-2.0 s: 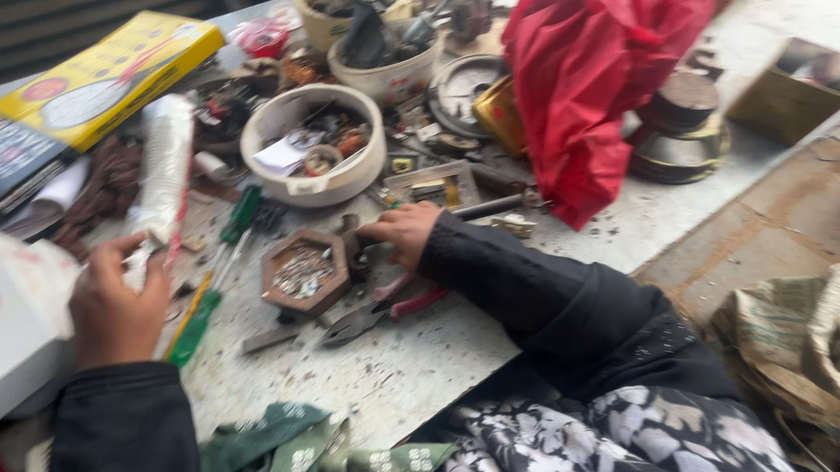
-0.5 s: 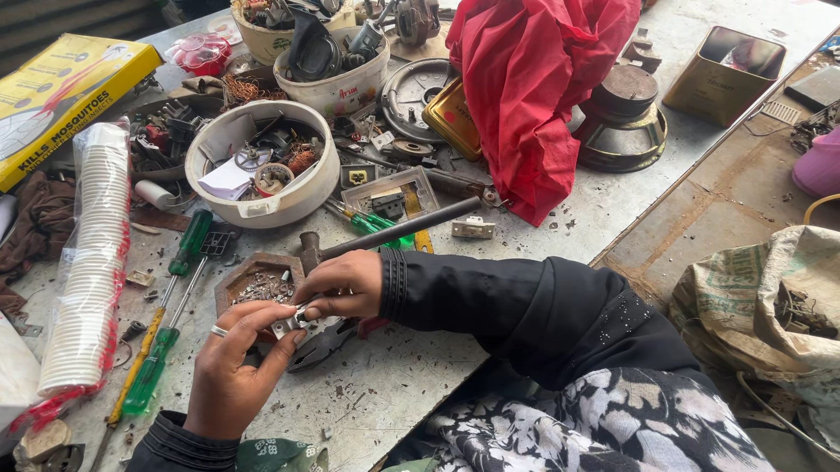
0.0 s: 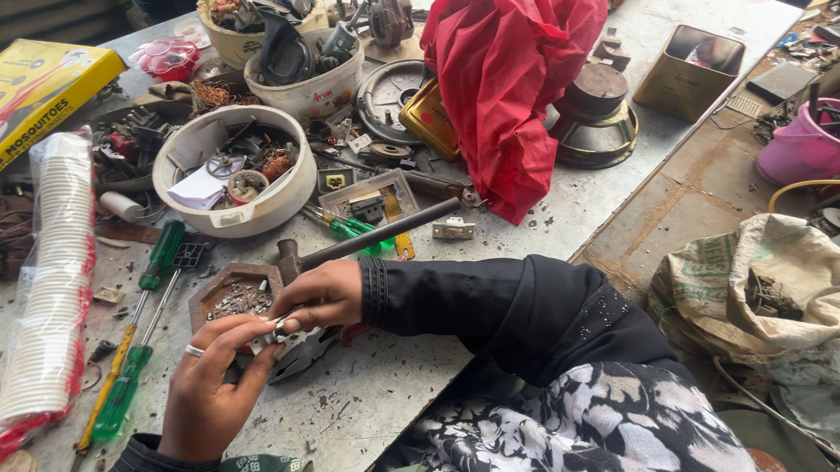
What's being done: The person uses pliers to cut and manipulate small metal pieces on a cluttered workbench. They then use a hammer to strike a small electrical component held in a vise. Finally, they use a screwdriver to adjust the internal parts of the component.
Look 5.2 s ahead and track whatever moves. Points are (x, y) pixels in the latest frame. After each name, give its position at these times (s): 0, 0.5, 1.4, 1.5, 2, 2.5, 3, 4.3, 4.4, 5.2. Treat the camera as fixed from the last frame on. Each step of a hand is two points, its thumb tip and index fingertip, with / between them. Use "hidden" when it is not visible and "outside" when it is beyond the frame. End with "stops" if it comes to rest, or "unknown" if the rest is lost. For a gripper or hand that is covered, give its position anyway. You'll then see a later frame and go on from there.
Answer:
small white electrical switch: (269, 337) (272, 325) (286, 330) (287, 332) (293, 331) (290, 330) (291, 337) stops
right hand: (295, 332)/(276, 317) (296, 331)/(276, 313) (303, 336)/(279, 325) (305, 338)/(283, 324) (307, 337)/(292, 319) (304, 335)/(290, 319) (306, 349)/(280, 334) (309, 360)/(286, 339) (309, 356)/(286, 339) (309, 361)/(279, 347)

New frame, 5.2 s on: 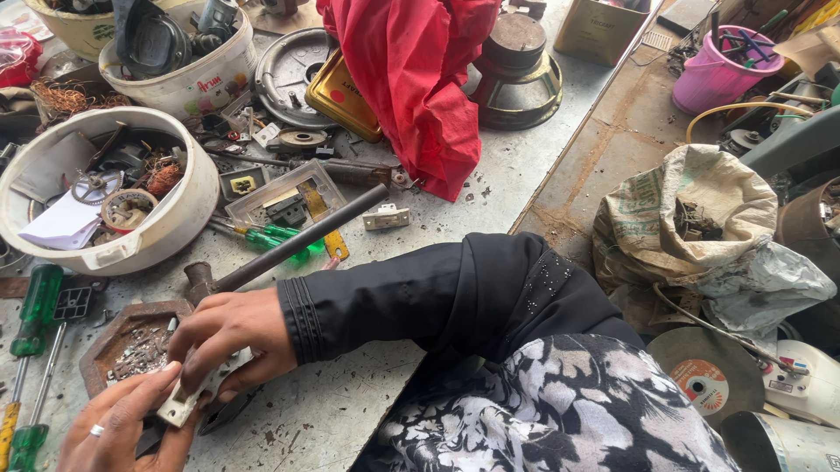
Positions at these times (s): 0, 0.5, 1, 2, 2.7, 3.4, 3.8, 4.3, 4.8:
small white electrical switch: (205, 387) (211, 375) (14, 385) outside stops
grey metal module with yellow connector: (244, 184) (244, 184) (244, 184) (244, 184) (244, 184) (249, 200) (235, 202) (162, 360) (171, 412)
rusty hexagonal metal dish: (136, 349) (136, 349) (136, 349) (165, 359) (186, 381) (169, 396) (166, 396) (179, 395) (184, 388)
left hand: (198, 411)/(172, 368) (191, 397)/(180, 374) outside (191, 421)/(107, 368) (199, 442)/(114, 371) (167, 455)/(86, 392) (150, 457)/(83, 408) (163, 446)/(62, 414) (157, 466)/(111, 446)
right hand: (231, 402)/(191, 395) (220, 375)/(205, 359) (221, 266)/(206, 252) (287, 174)/(282, 167) (284, 206)/(293, 192) (249, 196)/(248, 181) (239, 221)/(211, 174) (214, 360)/(165, 339) (220, 395)/(194, 373)

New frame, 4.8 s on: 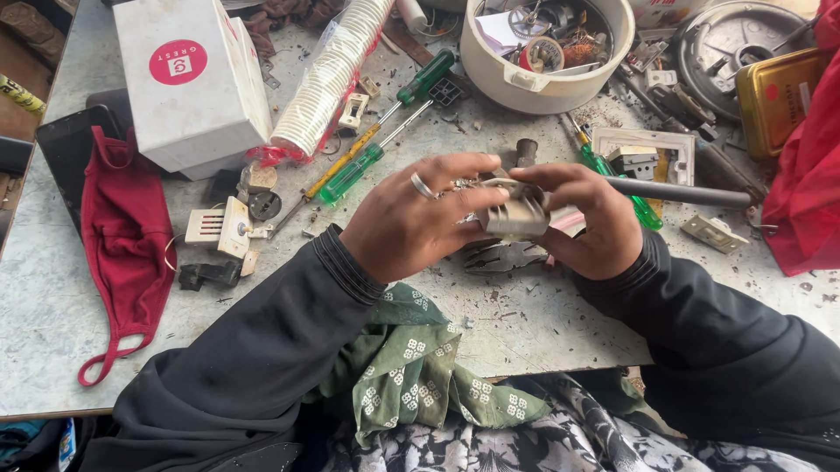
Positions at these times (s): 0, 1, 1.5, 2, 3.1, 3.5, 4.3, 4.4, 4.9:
grey metal module with yellow connector: (514, 210) (507, 209) (501, 205) (517, 206) (514, 204) outside outside outside (501, 197)
left hand: (485, 235)/(499, 196) (476, 187)/(449, 185) (411, 135)/(399, 112) (490, 229)/(494, 172) (477, 187)/(483, 197) (490, 199)/(500, 190) (494, 193)/(505, 175) (504, 202)/(513, 170) (488, 219)/(493, 166)
right hand: (528, 230)/(549, 200) (514, 235)/(513, 179) (516, 237)/(511, 172) (541, 200)/(522, 198) (517, 245)/(515, 185) outside outside outside (524, 221)/(512, 178)

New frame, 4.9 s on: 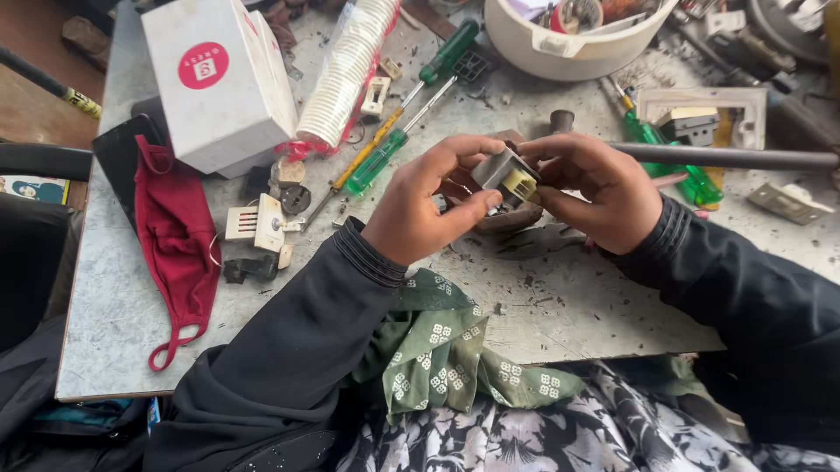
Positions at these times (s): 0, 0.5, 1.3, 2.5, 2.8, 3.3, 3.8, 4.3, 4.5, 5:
grey metal module with yellow connector: (508, 176) (508, 201) (559, 163) (550, 120) (548, 110) (523, 158) (514, 159) (501, 145) (494, 145) (493, 147)
hammer with dark metal handle: (685, 155) (685, 155) (685, 155) (685, 155) (685, 155) (685, 155) (685, 155) (686, 143) (686, 141) (674, 109)
left hand: (494, 200)/(497, 141) (488, 195)/(497, 173) (508, 188)/(520, 133) (399, 115)/(386, 72) (396, 154)/(380, 130) (450, 161)/(448, 115) (487, 192)/(491, 139) (473, 176)/(476, 124) (483, 176)/(468, 133) (478, 176)/(466, 136)
right hand: (538, 200)/(524, 153) (543, 203)/(527, 166) (638, 188)/(621, 130) outside (572, 130)/(554, 102) (538, 144)/(536, 123) (538, 156)/(533, 125) (610, 158)/(602, 119) (600, 150)/(587, 120) (610, 138)/(610, 115)

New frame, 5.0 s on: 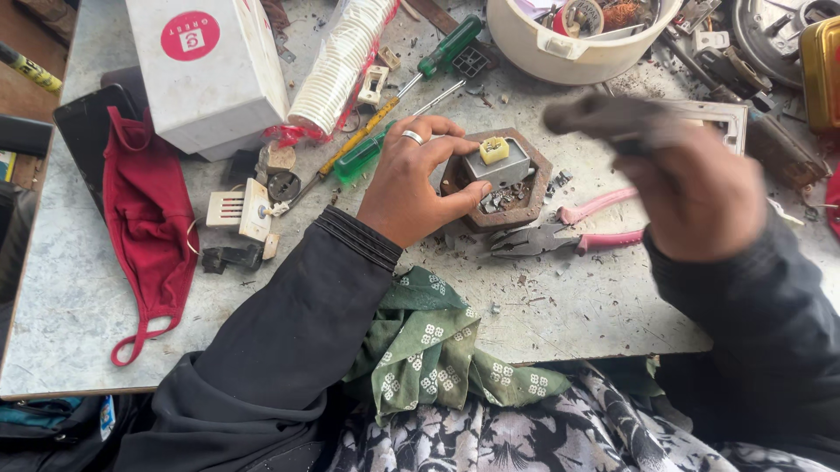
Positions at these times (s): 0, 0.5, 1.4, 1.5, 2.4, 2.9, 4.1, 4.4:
grey metal module with yellow connector: (496, 160) (501, 162) (500, 159) (501, 166) (497, 166) (497, 166) (563, 124) (601, 118)
hammer with dark metal handle: (682, 134) (713, 100) (652, 127) (630, 163) (703, 156) stops
pink-handled pliers: (567, 236) (567, 236) (567, 236) (567, 236) (561, 236) (572, 244) (458, 154) (489, 172)
left hand: (482, 188)/(471, 148) (482, 193)/(472, 153) (480, 189)/(475, 147) (479, 189)/(478, 144) (432, 156)/(432, 137) (462, 171)/(470, 136) (455, 174)/(457, 131) (484, 203)/(494, 147)
right hand: (622, 158)/(622, 136) (625, 151)/(608, 117) (576, 144)/(560, 125) (551, 172)/(545, 141) (565, 236)/(551, 196) (596, 238)/(597, 222) (568, 157)/(583, 97) (603, 146)/(604, 84)

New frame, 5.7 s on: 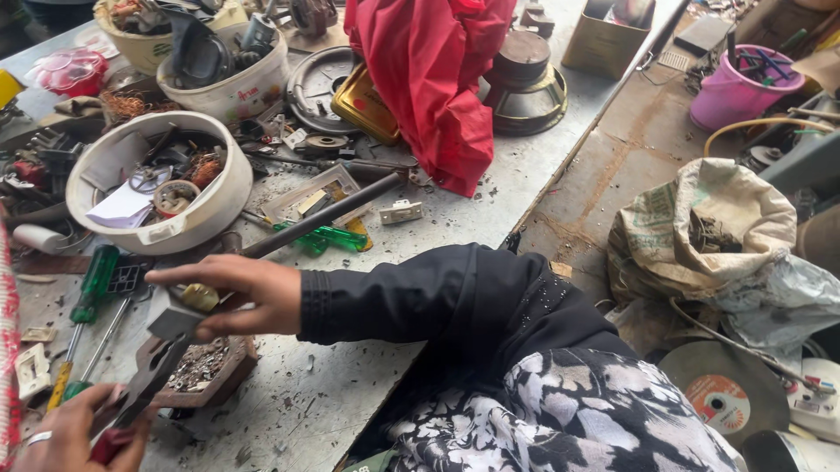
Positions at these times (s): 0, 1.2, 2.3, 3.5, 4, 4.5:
grey metal module with yellow connector: (180, 309) (187, 345) (178, 348) (50, 355) (119, 324) (105, 344)
hammer with dark metal handle: (310, 223) (298, 224) (236, 276) (292, 239) (285, 248) (279, 257)
pink-handled pliers: (131, 400) (104, 454) (105, 461) (125, 469) stops
left hand: (145, 413)/(106, 388) (111, 468)/(101, 459) outside (71, 368)/(17, 371) (113, 354)/(77, 332) (136, 363)/(84, 354)
right hand: (201, 345)/(150, 276) (270, 253)/(261, 238) (223, 276)/(161, 271) (251, 263)/(223, 251) (208, 318)/(174, 302) (248, 255)/(241, 248)

